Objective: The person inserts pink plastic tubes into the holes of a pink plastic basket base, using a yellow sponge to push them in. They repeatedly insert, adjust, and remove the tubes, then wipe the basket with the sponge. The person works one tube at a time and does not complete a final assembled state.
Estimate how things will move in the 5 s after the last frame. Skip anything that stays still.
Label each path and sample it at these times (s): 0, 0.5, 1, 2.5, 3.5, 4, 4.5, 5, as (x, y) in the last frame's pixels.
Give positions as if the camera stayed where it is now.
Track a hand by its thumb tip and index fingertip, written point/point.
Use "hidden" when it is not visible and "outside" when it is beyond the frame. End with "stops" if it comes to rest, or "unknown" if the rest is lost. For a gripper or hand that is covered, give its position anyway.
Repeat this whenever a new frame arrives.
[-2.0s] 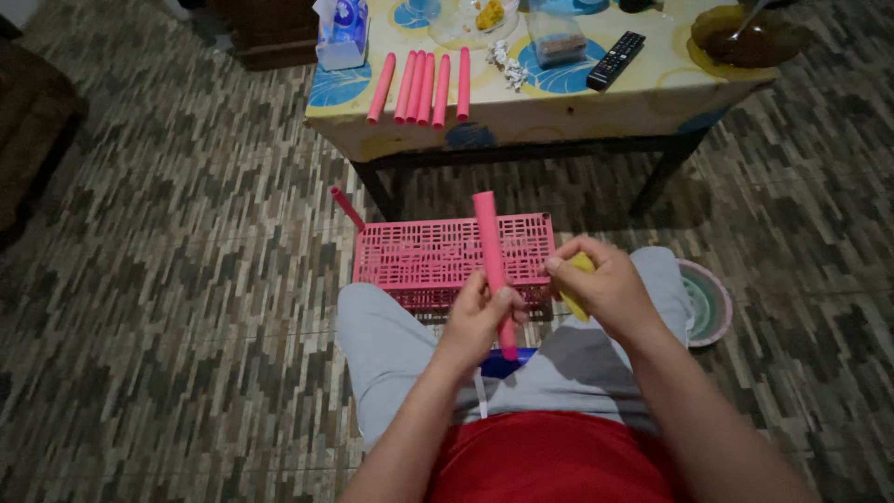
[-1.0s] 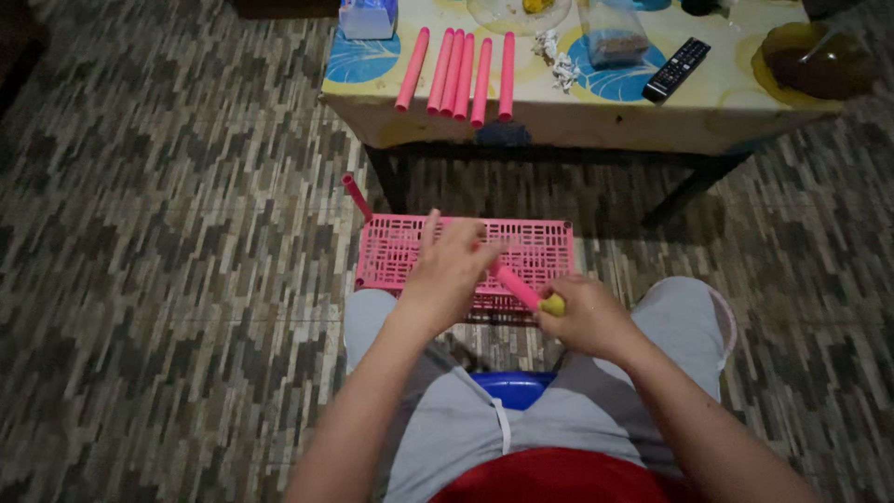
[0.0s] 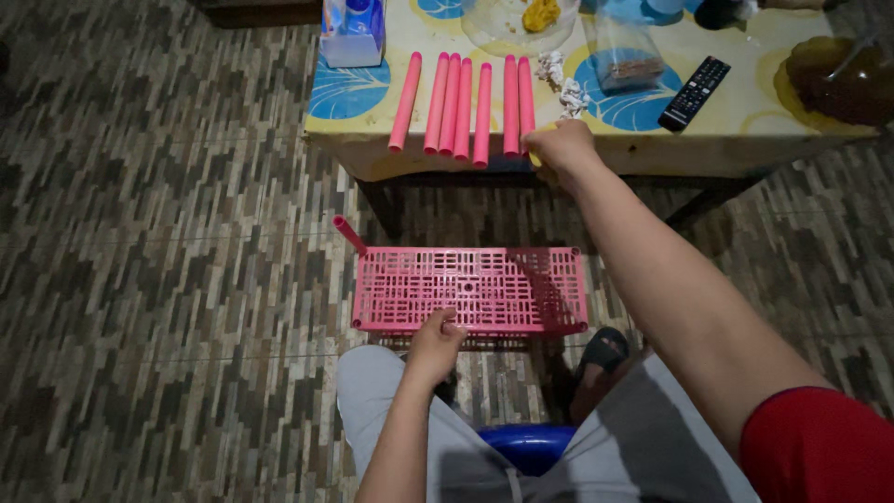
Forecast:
pink plastic tube: (351, 235) (351, 235) (351, 235) (342, 239) (360, 246) (473, 281) (537, 353) (539, 368)
yellow sponge: (538, 145) (546, 159) (560, 163) hidden (481, 268) (505, 319) (556, 362) (570, 388)
left hand: (460, 328)/(451, 311) (462, 332)/(453, 314) (464, 332)/(453, 317) (357, 221)/(350, 232) (329, 209)/(338, 215) (470, 242)/(469, 246) (542, 304)/(529, 340) (526, 308)/(531, 323)
right hand: (524, 143)/(536, 137) (538, 135)/(537, 137) (550, 146)/(551, 149) (444, 290)/(449, 252) (468, 243)/(465, 251) (490, 339)/(491, 314) (531, 382)/(542, 368) (548, 402)/(561, 394)

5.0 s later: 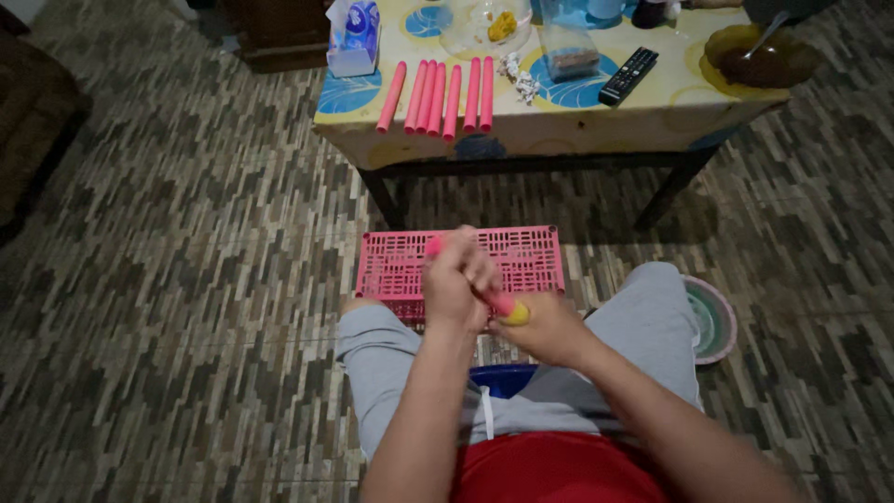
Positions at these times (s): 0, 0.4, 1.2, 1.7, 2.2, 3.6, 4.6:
pink plastic tube: (482, 289) (480, 292) (487, 297) (489, 292) (514, 338) (513, 343) (497, 309)
yellow sponge: (515, 314) (511, 325) (523, 307) (521, 306) (522, 343) (536, 348) (522, 323)
left hand: (463, 234)/(466, 244) (447, 231)/(444, 263) (450, 250)/(455, 271) (447, 237)/(455, 269) (459, 269)/(476, 309) (418, 282)/(448, 324) (410, 245)/(432, 272)
right hand: (497, 326)/(509, 321) (489, 341)/(499, 342) (500, 313)/(521, 307) (505, 321)/(524, 303) (501, 370)/(509, 370) (513, 374)/(519, 362) (507, 331)/(526, 314)

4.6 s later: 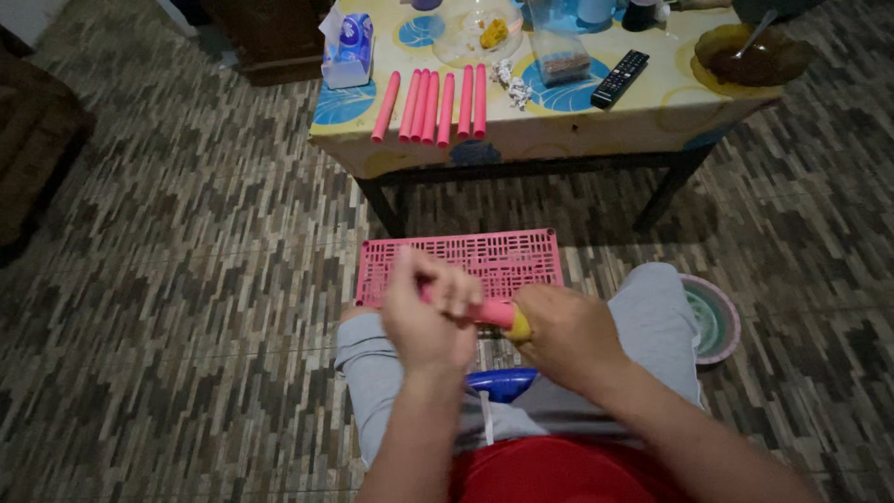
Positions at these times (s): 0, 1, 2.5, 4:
pink plastic tube: (489, 312) (580, 264) (604, 311) (601, 315)
yellow sponge: (518, 326) (580, 265) (654, 241) (645, 258)
left hand: (403, 250)/(426, 276) (571, 318)/(557, 289) (584, 362)/(578, 377) (570, 344)/(577, 371)
right hand: (504, 335)/(522, 317) (547, 261)/(549, 271) (617, 232)/(618, 252) (606, 246)/(605, 264)

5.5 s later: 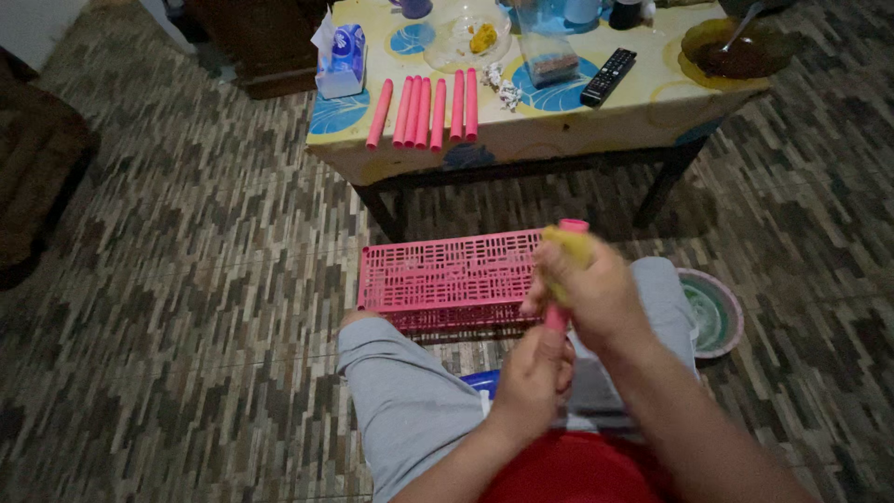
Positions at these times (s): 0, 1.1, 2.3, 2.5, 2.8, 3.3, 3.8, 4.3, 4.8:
pink plastic tube: (560, 300) (586, 291) (585, 305) (588, 312) (545, 286) (594, 314) (570, 301) (531, 324) (486, 372)
yellow sponge: (566, 253) (592, 287) (602, 250) (608, 244) (543, 294) (621, 250) (574, 285) (534, 328) (522, 391)
left hand: (546, 329)/(564, 359) (550, 345)/(575, 371) (545, 355)/(575, 398) (551, 362)/(580, 400) (535, 346)/(556, 375) (560, 363)/(578, 395) (540, 349)/(569, 391) (469, 313)/(490, 268) (400, 311)/(442, 353)
right hand: (547, 249)/(538, 256) (553, 287)/(562, 296) (574, 239)/(573, 268) (578, 232)/(574, 265) (506, 293)/(510, 303) (593, 235)/(590, 261) (537, 283)/(544, 299) (510, 333)/(512, 303) (501, 421)/(502, 412)

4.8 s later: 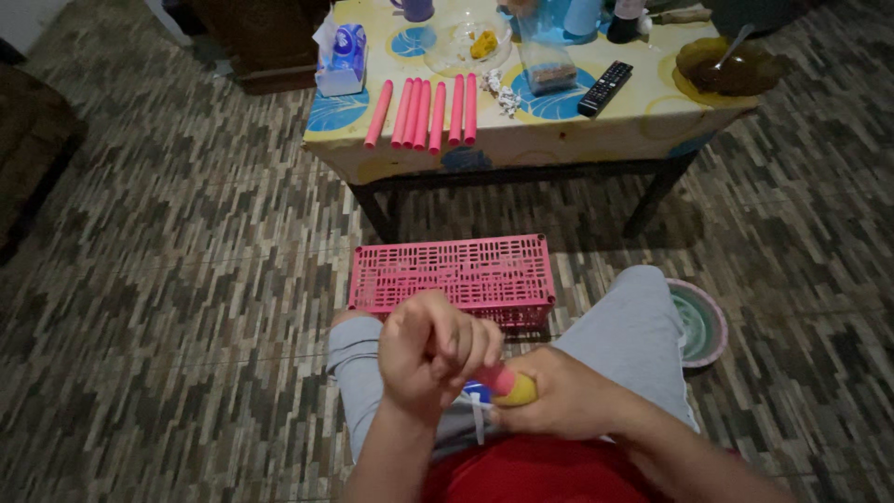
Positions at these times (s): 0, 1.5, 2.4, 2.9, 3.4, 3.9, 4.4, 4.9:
pink plastic tube: (483, 370) (479, 360) (477, 361) (495, 365) (467, 331) (447, 317) (457, 329) (495, 289)
yellow sponge: (517, 391) (511, 378) (524, 383) (514, 371) (562, 358) (590, 300) (556, 312) (546, 342)
left hand: (401, 307)/(441, 350) (388, 290)/(430, 323) (376, 296)/(412, 328) (424, 305)/(458, 343) (347, 273)/(379, 300) (307, 281)/(330, 295) (318, 278)/(348, 299) (469, 293)/(477, 283)
right hand: (496, 420)/(497, 412) (487, 398)/(493, 395) (510, 396)/(522, 379) (495, 389)/(502, 375) (543, 377)/(560, 364) (617, 268)/(571, 268) (548, 281)/(529, 294) (523, 335)/(517, 336)

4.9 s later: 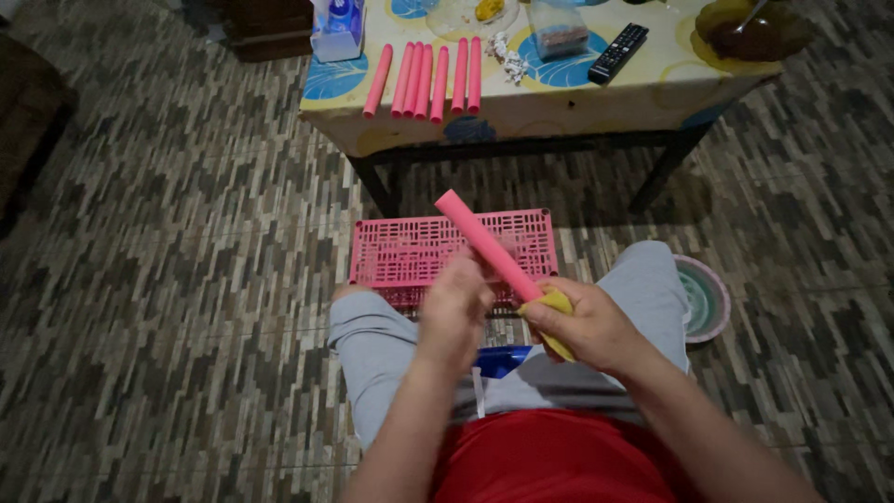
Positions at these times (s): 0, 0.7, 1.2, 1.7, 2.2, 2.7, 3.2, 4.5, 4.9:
pink plastic tube: (500, 261) (492, 278) (469, 243) (501, 101) (475, 67) (479, 74) stops
yellow sponge: (553, 316) (596, 267) (536, 292) (536, 167) (497, 115) (517, 148) (577, 264) (510, 277) (493, 290)
pink plastic basket rack: (454, 250) (454, 250) (454, 250) (454, 250) (454, 250) (454, 250) (454, 250) (411, 250) (410, 247)
left hand: (476, 264)/(484, 255) (487, 297)/(495, 273) (472, 256)/(485, 249) (467, 308)/(462, 286) (476, 313)/(471, 300) (478, 317)/(477, 301) (492, 314)/(485, 306) (495, 302)/(493, 293) (441, 281)/(454, 279)
right hand: (530, 309)/(523, 309) (570, 268)/(567, 255) (514, 309)/(518, 300) (518, 156)/(522, 171) (483, 105)/(486, 109) (516, 120)/(511, 140) (577, 239)/(576, 239) (494, 259)/(494, 266) (476, 273)/(470, 268)

